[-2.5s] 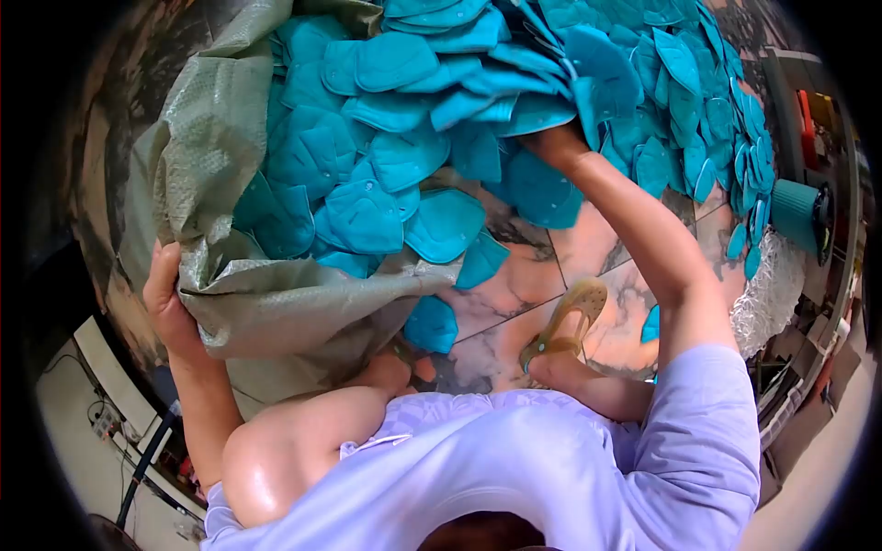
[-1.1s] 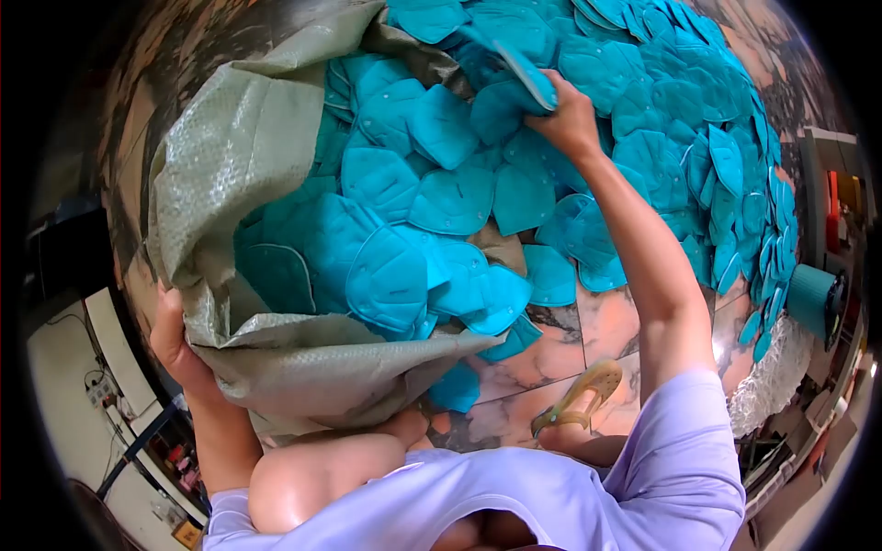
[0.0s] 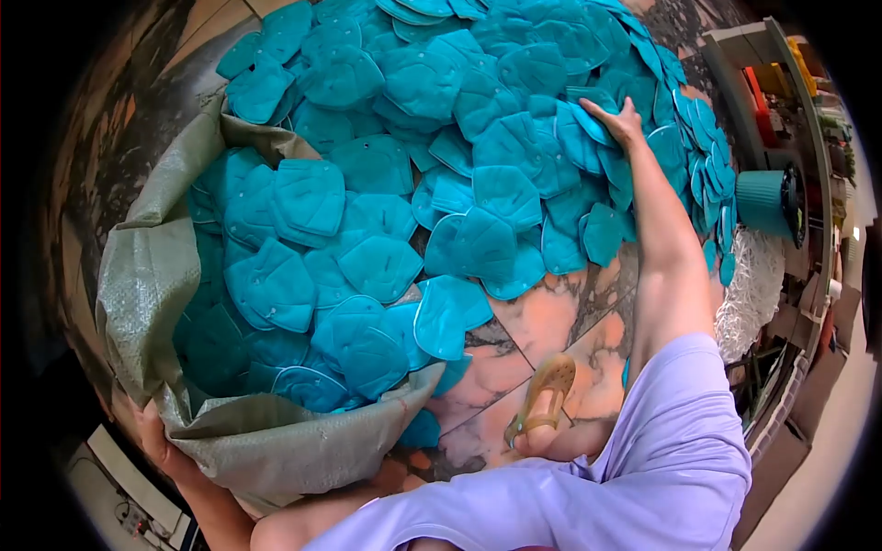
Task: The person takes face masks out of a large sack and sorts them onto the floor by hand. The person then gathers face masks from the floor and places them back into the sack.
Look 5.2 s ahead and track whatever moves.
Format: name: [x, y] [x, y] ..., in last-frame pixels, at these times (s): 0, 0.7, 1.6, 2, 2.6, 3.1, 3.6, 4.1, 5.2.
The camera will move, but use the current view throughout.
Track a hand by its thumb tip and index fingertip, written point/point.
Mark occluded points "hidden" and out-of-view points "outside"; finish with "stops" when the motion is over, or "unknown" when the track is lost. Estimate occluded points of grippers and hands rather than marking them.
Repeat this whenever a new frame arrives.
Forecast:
large green woven sack: [172, 358] [205, 390] [169, 380] [174, 418] [174, 429] [169, 412] [204, 435] [193, 425] [206, 432]
pile of teal face masks: [469, 165] [391, 238] [399, 193] [410, 200] [303, 253] [350, 269] [407, 243] [308, 276] [355, 295]
left hand: [142, 399]/[145, 368] [168, 394]/[158, 344] [144, 407]/[136, 366] [147, 429]/[131, 386] [138, 423]/[121, 375] [135, 435]/[136, 401] [160, 439]/[170, 402] [170, 438]/[143, 402] [100, 446]/[100, 417]
right hand: [579, 104]/[631, 96] [320, 357]/[278, 278] [445, 135]/[436, 76] [535, 114]/[569, 95] [256, 317]/[240, 259] [299, 326]/[272, 309] [496, 222]/[526, 202] [246, 353]/[247, 278] [443, 386]/[425, 385]

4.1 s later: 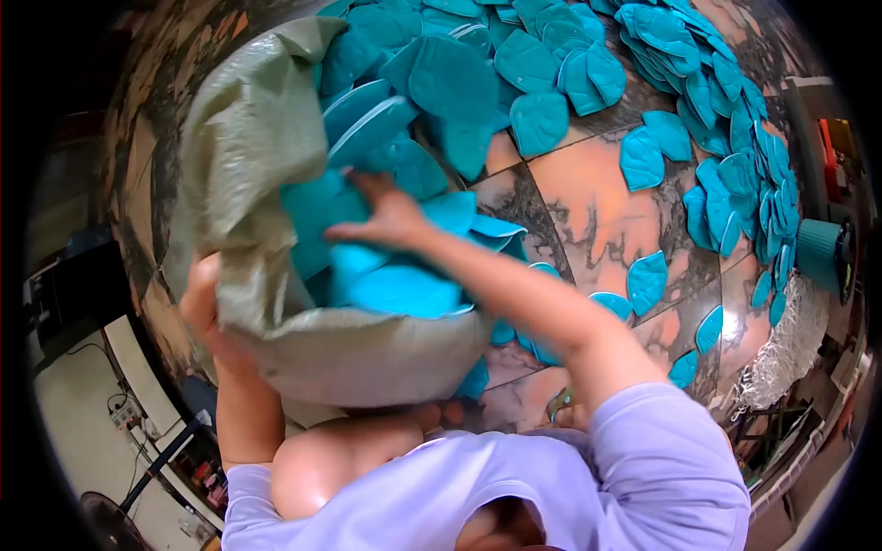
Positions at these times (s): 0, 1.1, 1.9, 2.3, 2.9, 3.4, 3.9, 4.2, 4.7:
large green woven sack: [262, 269] [273, 313] [300, 297] [271, 227] [224, 191] [144, 248] [191, 252] [213, 238] [236, 188]
pile of teal face masks: [420, 179] [457, 211] [518, 173] [488, 140] [413, 147] [380, 181] [419, 172] [428, 172] [423, 147]
left hand: [230, 271]/[214, 231] [128, 281]/[146, 249] [194, 267]/[216, 232] [191, 237]/[218, 207] [174, 252]/[193, 209] [102, 299]/[99, 273] [145, 292]/[148, 246] [170, 259]/[194, 210] [198, 209]/[221, 177]
right hand: [334, 236]/[354, 171] [509, 331]/[491, 326] [665, 233]/[696, 213] [594, 95]/[620, 97] [411, 96]/[412, 80] [285, 365]/[265, 350] [535, 175]/[578, 152] [481, 199]/[515, 179] [358, 268]/[345, 217]

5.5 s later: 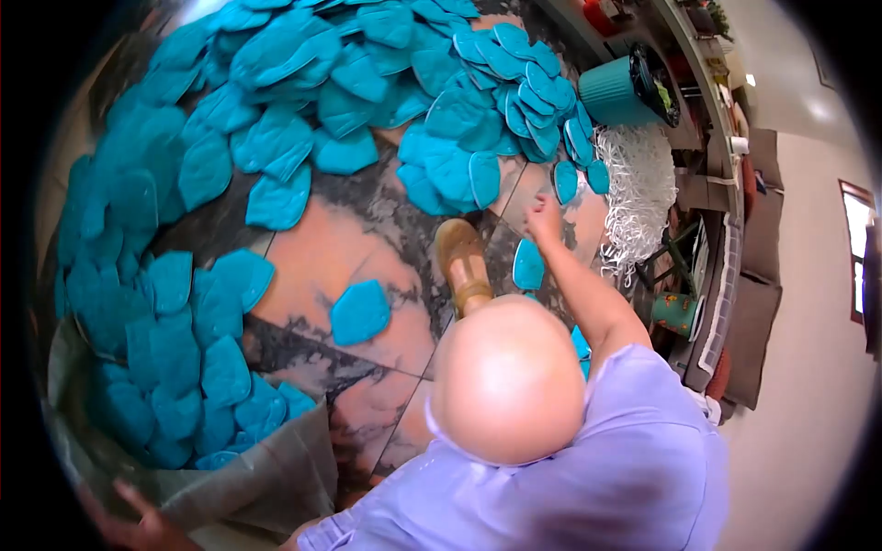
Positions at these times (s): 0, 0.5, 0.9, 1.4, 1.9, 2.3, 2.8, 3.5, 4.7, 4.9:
large green woven sack: [193, 496] [141, 355] [141, 355] [141, 355] [141, 355] [141, 355] [141, 355] [141, 355] [141, 355] outside
pile of teal face masks: [276, 138] [424, 77] [403, 100] [416, 105] [444, 81] [381, 92] [355, 95] [321, 101] [164, 332] [168, 431]
left hand: [113, 474]/[86, 462] [379, 348]/[392, 335] [336, 276]/[347, 257] [449, 207]/[462, 192] [490, 201]/[508, 180] [448, 204]/[456, 178] [379, 185]/[390, 160] [301, 58]/[261, 55] [132, 389]/[133, 358] [146, 500]/[153, 505]
right hand: [524, 206]/[537, 195] [566, 132]/[581, 141] [501, 144]/[495, 141] [507, 170]/[508, 163] [553, 100]/[568, 101] [447, 144]/[445, 124] [501, 33]/[524, 34] [381, 45]/[400, 18] [147, 359]/[135, 308] [154, 442]/[125, 373]

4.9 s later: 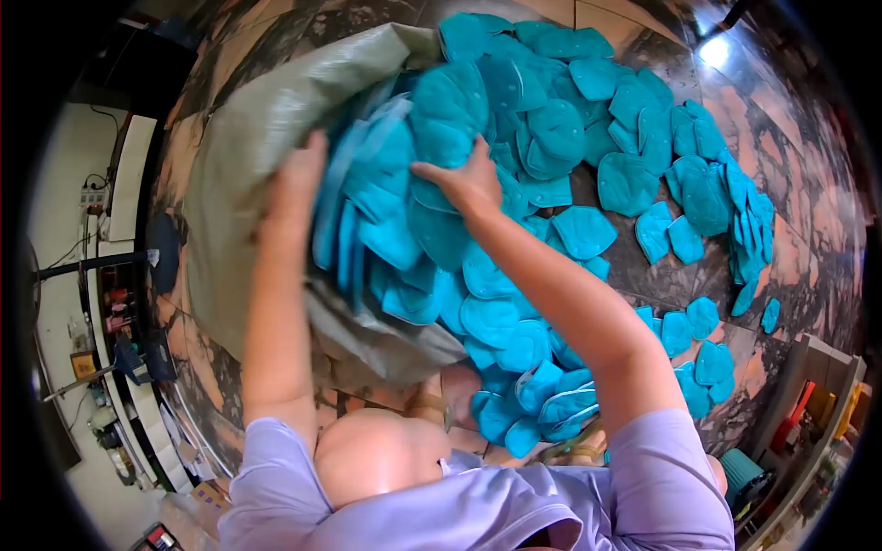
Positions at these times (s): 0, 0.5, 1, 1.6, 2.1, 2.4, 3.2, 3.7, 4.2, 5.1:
large green woven sack: [248, 200] [327, 119] [411, 152] [411, 152] [342, 167] [265, 133] [392, 134] stops
pile of teal face masks: [420, 186] [511, 217] [511, 217] [579, 300] [456, 233] [451, 209] [534, 269] [552, 243] stops
left hand: [332, 137]/[316, 144] [425, 105]/[405, 69] [525, 372]/[588, 334] [559, 296]/[582, 277] [452, 172]/[455, 145] [382, 114]/[356, 95] [542, 340]/[545, 343] [568, 320]/[569, 324] [570, 319]/[570, 322] [547, 329]/[595, 315]
right hand: [418, 170]/[481, 136] [479, 219]/[475, 201] [677, 383]/[688, 399] [589, 302]/[613, 300] [468, 184]/[512, 176] [284, 197]/[300, 150] [582, 389]/[569, 375] [646, 435]/[636, 451] [610, 467]/[594, 480] [620, 390]/[639, 399]

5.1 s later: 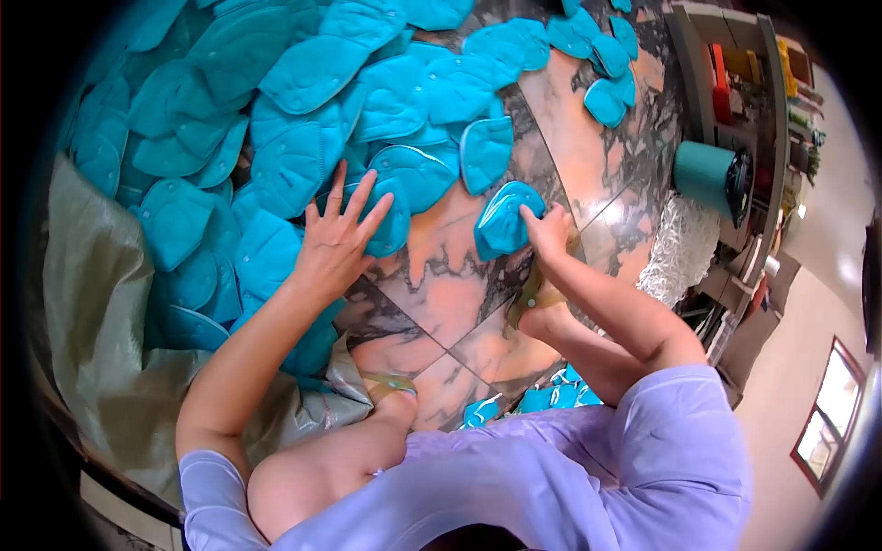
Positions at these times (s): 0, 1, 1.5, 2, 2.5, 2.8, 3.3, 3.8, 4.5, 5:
large green woven sack: [110, 337] [110, 337] [110, 337] [110, 337] [110, 337] [151, 422] [133, 478] [143, 455] [142, 417] [134, 442]
pile of teal face masks: [303, 158] [303, 158] [327, 51] [353, 86] [294, 158] [271, 173] [253, 208] [233, 226] [236, 247] [232, 261]
left hand: [368, 260]/[393, 198] [274, 122]/[249, 54] outside/[180, 16] outside [265, 209]/[234, 205] [139, 364]/[120, 359] unknown
right hand: [513, 205]/[543, 193] outside outside outside [255, 126]/[268, 33] [240, 159]/[225, 67] [224, 433]/[186, 431] [202, 103]/[236, 51] [205, 389]/[182, 380] [475, 52]/[492, 11]

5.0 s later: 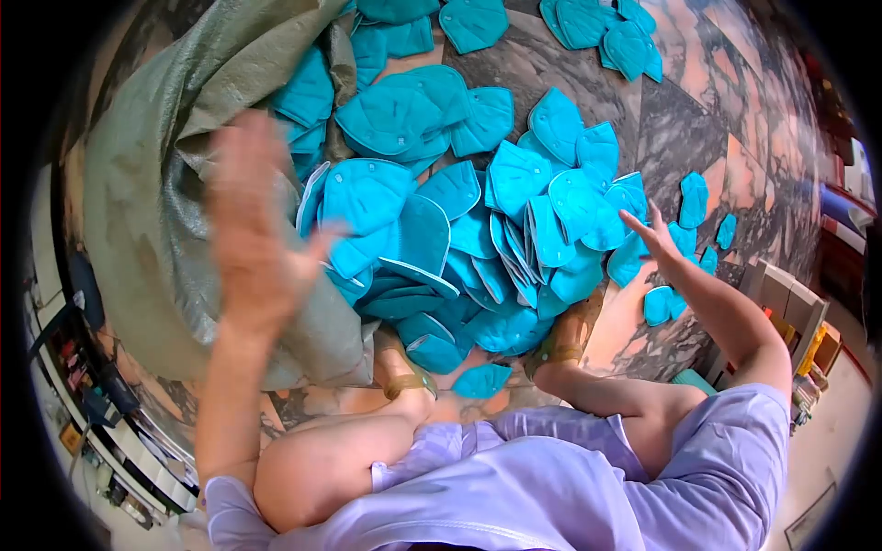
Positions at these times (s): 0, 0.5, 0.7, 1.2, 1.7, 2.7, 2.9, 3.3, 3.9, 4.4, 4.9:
large green woven sack: [186, 200] [186, 200] [186, 200] [186, 200] [115, 303] [183, 240] [180, 210] [180, 210] [180, 210] [161, 244] [110, 290]
pile of teal face masks: [462, 220] [478, 226] [453, 231] [326, 228] [424, 213] [401, 186] [429, 172] [439, 151] [336, 169] [329, 170] [290, 190]
left hand: [345, 223]/[279, 127] [439, 245]/[458, 189] [431, 245]/[437, 186] [229, 210]/[174, 170] [187, 251]/[193, 196] [208, 201]/[176, 175] [347, 214]/[338, 143] [349, 188]/[358, 90] [255, 180]/[181, 123] [210, 186]/[200, 182] unknown
right hand: [617, 216]/[645, 195] [501, 216]/[538, 189] [449, 210]/[486, 181] [333, 195]/[390, 142] [219, 235]/[250, 176] [461, 272]/[432, 278] [524, 262]/[509, 222] [510, 204]/[549, 167] [385, 166]/[405, 128] [380, 167]/[393, 131] [277, 174]/[285, 145]

